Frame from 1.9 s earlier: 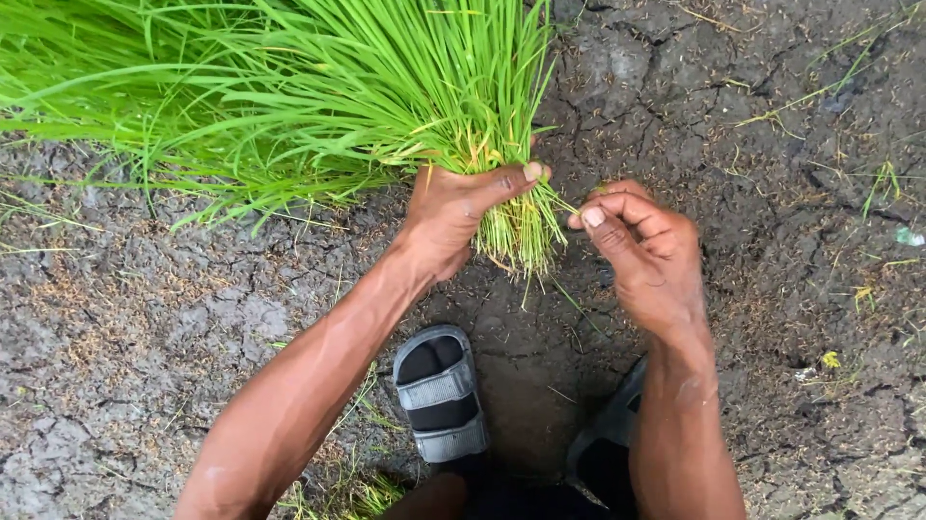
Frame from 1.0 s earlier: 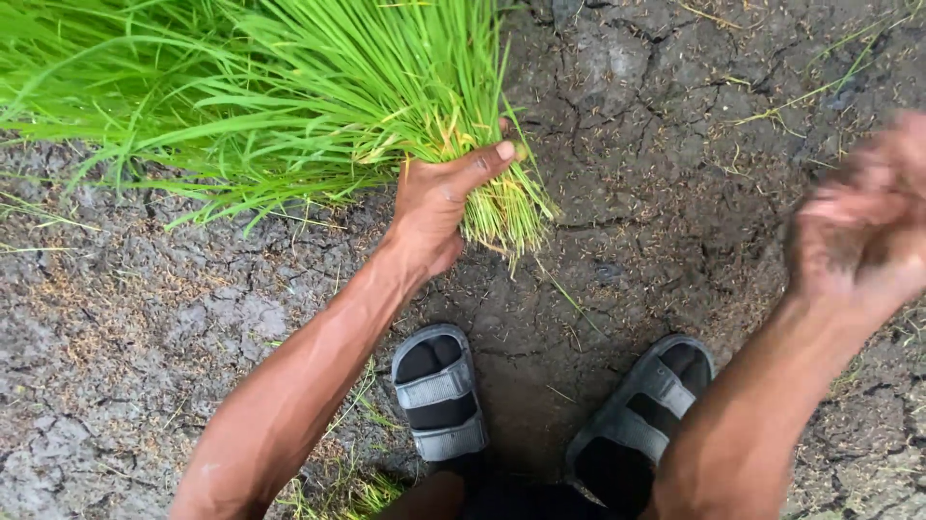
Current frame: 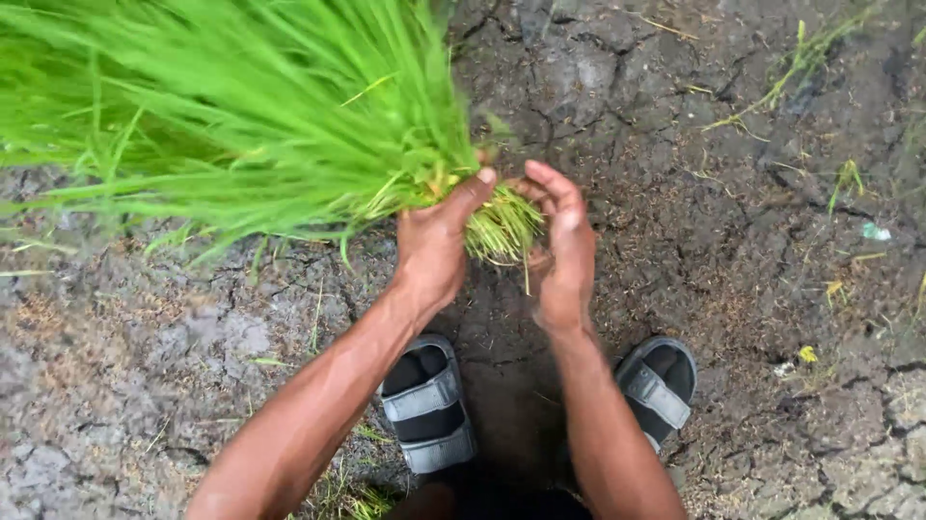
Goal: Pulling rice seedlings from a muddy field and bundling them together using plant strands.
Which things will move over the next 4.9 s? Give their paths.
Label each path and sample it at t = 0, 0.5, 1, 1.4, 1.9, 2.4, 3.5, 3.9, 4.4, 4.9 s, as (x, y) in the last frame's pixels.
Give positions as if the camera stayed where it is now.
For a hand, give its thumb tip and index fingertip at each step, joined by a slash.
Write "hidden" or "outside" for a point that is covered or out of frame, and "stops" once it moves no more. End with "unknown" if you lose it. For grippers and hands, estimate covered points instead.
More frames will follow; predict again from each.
large bundle of green rice seedlings: (354, 123) (413, 116) (375, 130) (383, 129) (272, 143) (96, 177) (204, 148) (203, 147) (229, 146) (234, 154)
left hand: (490, 181)/(475, 152) (501, 194)/(515, 179) (496, 192)/(496, 173) (496, 203)/(500, 183) (401, 204)/(408, 172) (276, 196)/(248, 159) (305, 209)/(325, 179) (310, 218)/(333, 179) (332, 208)/(347, 156) (340, 216)/(372, 174)
right hand: (577, 202)/(536, 171) (499, 212)/(487, 193) (612, 194)/(547, 187) (617, 172)/(559, 166) (525, 165)/(477, 162) (522, 141)/(510, 130) (403, 99)/(394, 72) (403, 99)/(394, 69) (405, 250)/(385, 187) (431, 219)/(403, 203)

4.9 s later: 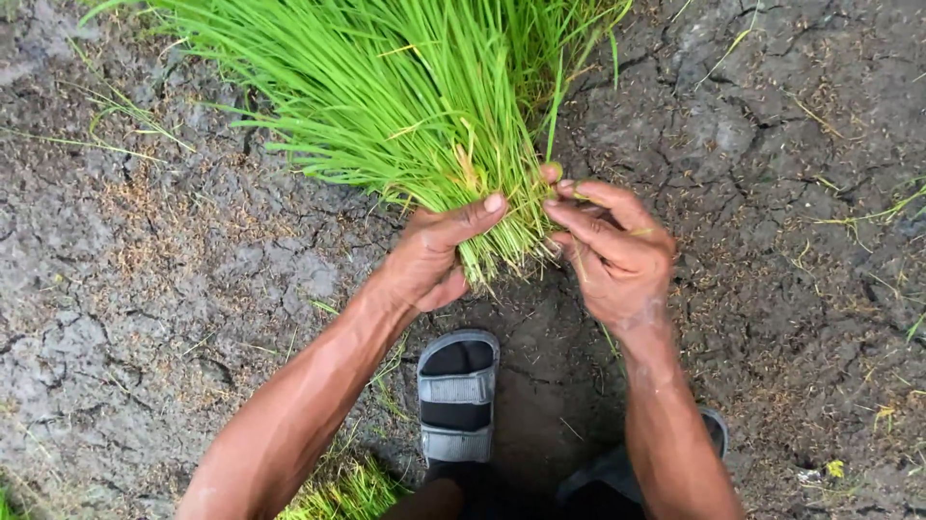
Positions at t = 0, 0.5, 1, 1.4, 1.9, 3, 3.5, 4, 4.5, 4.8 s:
large bundle of green rice seedlings: (427, 116) (402, 121) (432, 123) (439, 127) (437, 126) (449, 126) (438, 130) (445, 132) (447, 131) (460, 131)
left hand: (503, 201)/(534, 172) (500, 195)/(511, 152) (477, 204)/(531, 159) (463, 217)/(468, 222) (462, 239)/(445, 242) (487, 226)/(494, 228) (519, 188)/(546, 172) (532, 199)/(541, 171) (540, 212)/(530, 177) (548, 219)/(540, 187)
right hand: (561, 229)/(550, 206) (567, 260)/(559, 210) (544, 242)/(549, 210) (564, 224)/(564, 200) (572, 218)/(570, 199) (591, 222)/(598, 194) (598, 245)/(617, 216) (579, 240)/(592, 228) stops

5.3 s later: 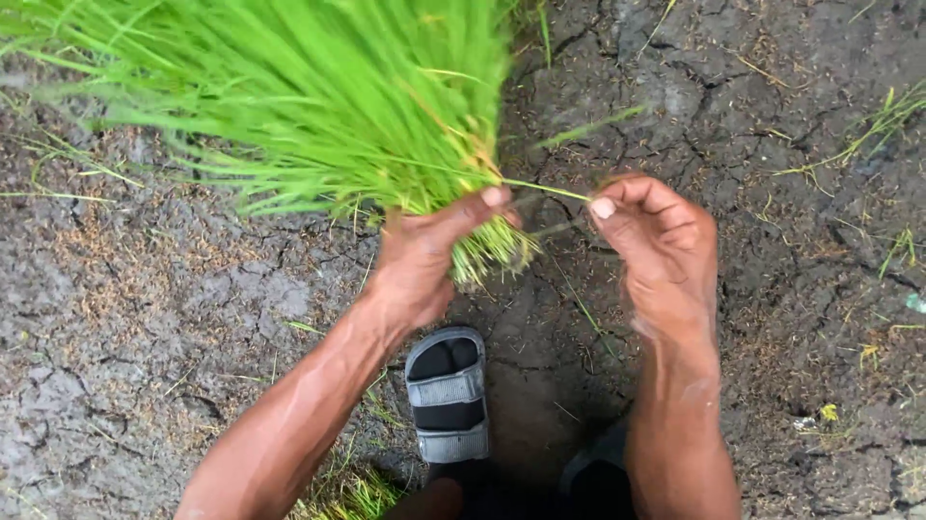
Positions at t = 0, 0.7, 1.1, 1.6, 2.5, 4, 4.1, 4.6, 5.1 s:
large bundle of green rice seedlings: (376, 118) (346, 94) (359, 95) (354, 94) (219, 115) (232, 187) (235, 181) (254, 170) (258, 170)
single thin green stalk: (528, 185) (865, 161) (919, 201) (915, 174) hidden hidden hidden hidden hidden
small handful of rice seedlings: hidden hidden hidden hidden hidden (587, 19) (578, 21) (487, 38) (523, 37)
left hand: (500, 202)/(490, 172) (451, 165)/(445, 148) (464, 170)/(457, 154) (462, 171)/(454, 151) (330, 190)/(341, 150) (357, 254)/(360, 230) (360, 254)/(361, 231) (382, 252)/(379, 229) (374, 253)/(371, 234)
right hand: (600, 208)/(600, 203) (749, 208)/(740, 202) (747, 217)/(744, 209) (731, 217)/(727, 207) (592, 157)/(600, 138) (531, 73)/(522, 76) (515, 82)/(512, 80) (480, 99)/(478, 78) (503, 75)/(494, 60)

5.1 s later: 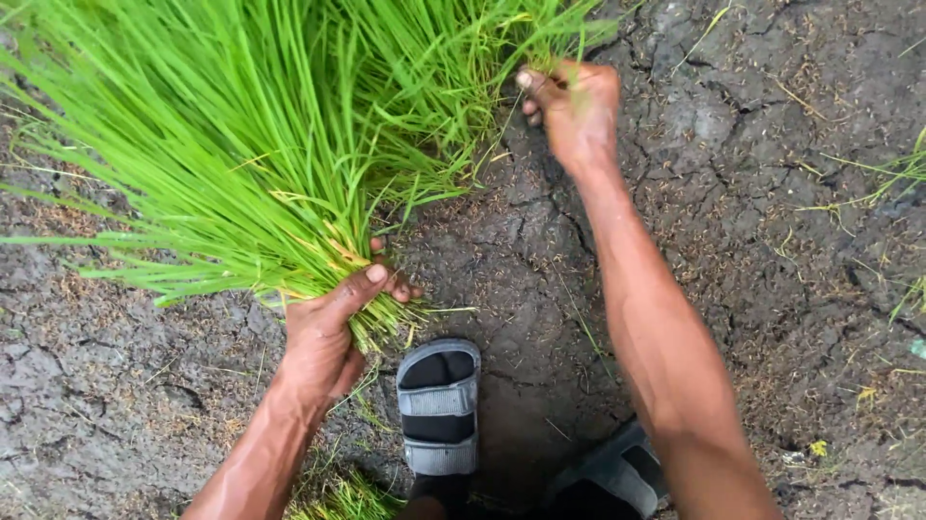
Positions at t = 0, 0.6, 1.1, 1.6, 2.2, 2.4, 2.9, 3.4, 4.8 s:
large bundle of green rice seedlings: (260, 173) (260, 170) (384, 107) (283, 93) (259, 128) (254, 131) (252, 138) (259, 139) (221, 165)
small handful of rice seedlings: (557, 40) (556, 39) (485, 55) (502, 35) (448, 80) (425, 109) (449, 90) (420, 135) (468, 129)
left hand: (382, 271)/(378, 247) (386, 272)/(380, 245) (485, 179)/(491, 148) (375, 122)/(377, 89) (359, 176)/(373, 153) (358, 183)/(376, 157) (348, 192)/(362, 165) (357, 196)/(367, 167) (326, 214)/(331, 190)
right hand: (531, 79)/(523, 63) (517, 89)/(509, 82) (492, 86)/(484, 85) (500, 78)/(497, 72) (487, 138)/(467, 110) (508, 135)/(480, 127) (490, 166)/(476, 129) (494, 161)/(471, 148) (468, 172)/(472, 162)

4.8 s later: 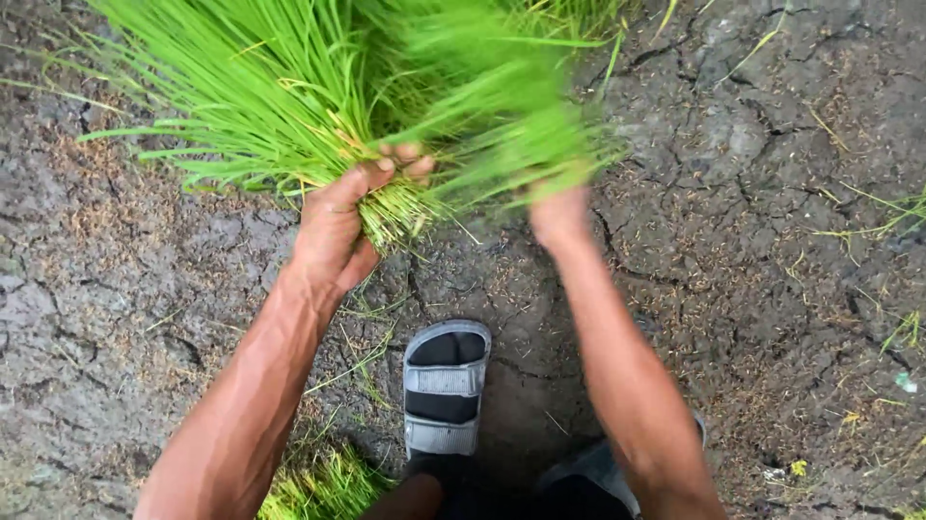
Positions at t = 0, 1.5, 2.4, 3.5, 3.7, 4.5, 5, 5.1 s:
large bundle of green rice seedlings: (289, 101) (253, 123) (231, 127) (265, 128) (309, 120) (253, 106) (266, 106) (250, 106)
handful of rice seedlings: hidden hidden (438, 71) (419, 120) (493, 61) (457, 51) (422, 74) (421, 88)
left hand: (383, 167)/(389, 145) (341, 163)/(350, 168) (324, 208)/(341, 199) (351, 201)/(367, 213) (382, 197)/(396, 207) (332, 157)/(342, 174) (349, 157)/(363, 171) (337, 158)/(346, 170)
right hand: (515, 151)/(519, 142) (525, 202)/(512, 189) (491, 119)/(477, 113) (476, 147)/(452, 134) (524, 114)/(515, 96) (505, 86)/(493, 70) (486, 92)/(474, 69) (480, 93)/(470, 79)

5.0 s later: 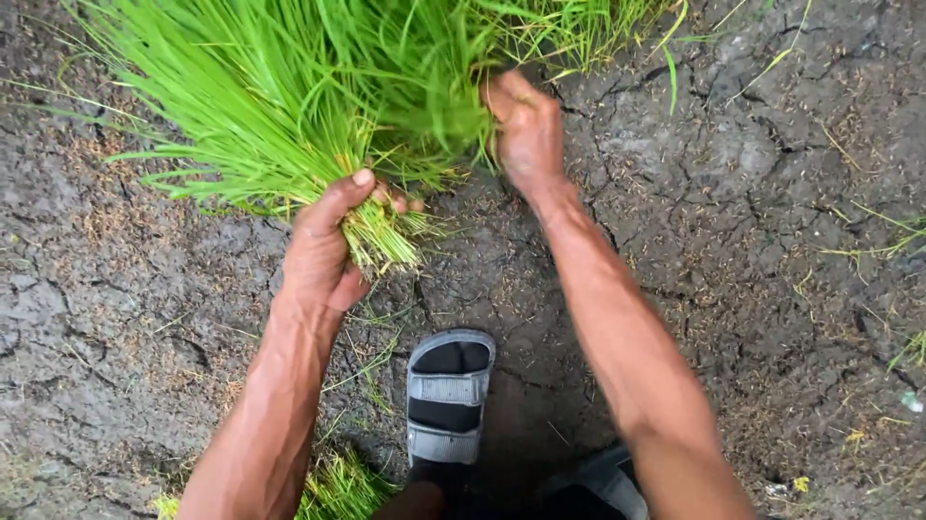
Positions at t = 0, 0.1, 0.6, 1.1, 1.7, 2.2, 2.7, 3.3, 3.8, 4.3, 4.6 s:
large bundle of green rice seedlings: (282, 123) (266, 122) (260, 115) (259, 117) (246, 134) (248, 146) (173, 153) (196, 164) (249, 167) (283, 169) (269, 179)
handful of rice seedlings: (434, 87) (434, 101) (406, 44) (405, 65) (457, 89) (413, 191) (471, 99) (373, 179) (416, 128) hidden hidden
left hand: (361, 173)/(375, 186) (350, 173)/(358, 185) (341, 169)/(354, 185) (335, 171)/(344, 188) (326, 180)/(334, 191) (327, 189)/(340, 184) (251, 187)/(258, 191) (257, 197)/(268, 199) (341, 220)/(346, 210) (372, 224)/(381, 212) (345, 202)/(362, 202)
right hand: (497, 105)/(486, 83) (492, 107)/(482, 93) (491, 78)/(467, 64) (464, 95)/(448, 81) (490, 128)/(479, 117) (479, 179)/(455, 163) (445, 173)/(452, 130) (446, 171)/(434, 159) (400, 215)/(405, 182) (398, 267)/(405, 262) (456, 255)/(433, 219)

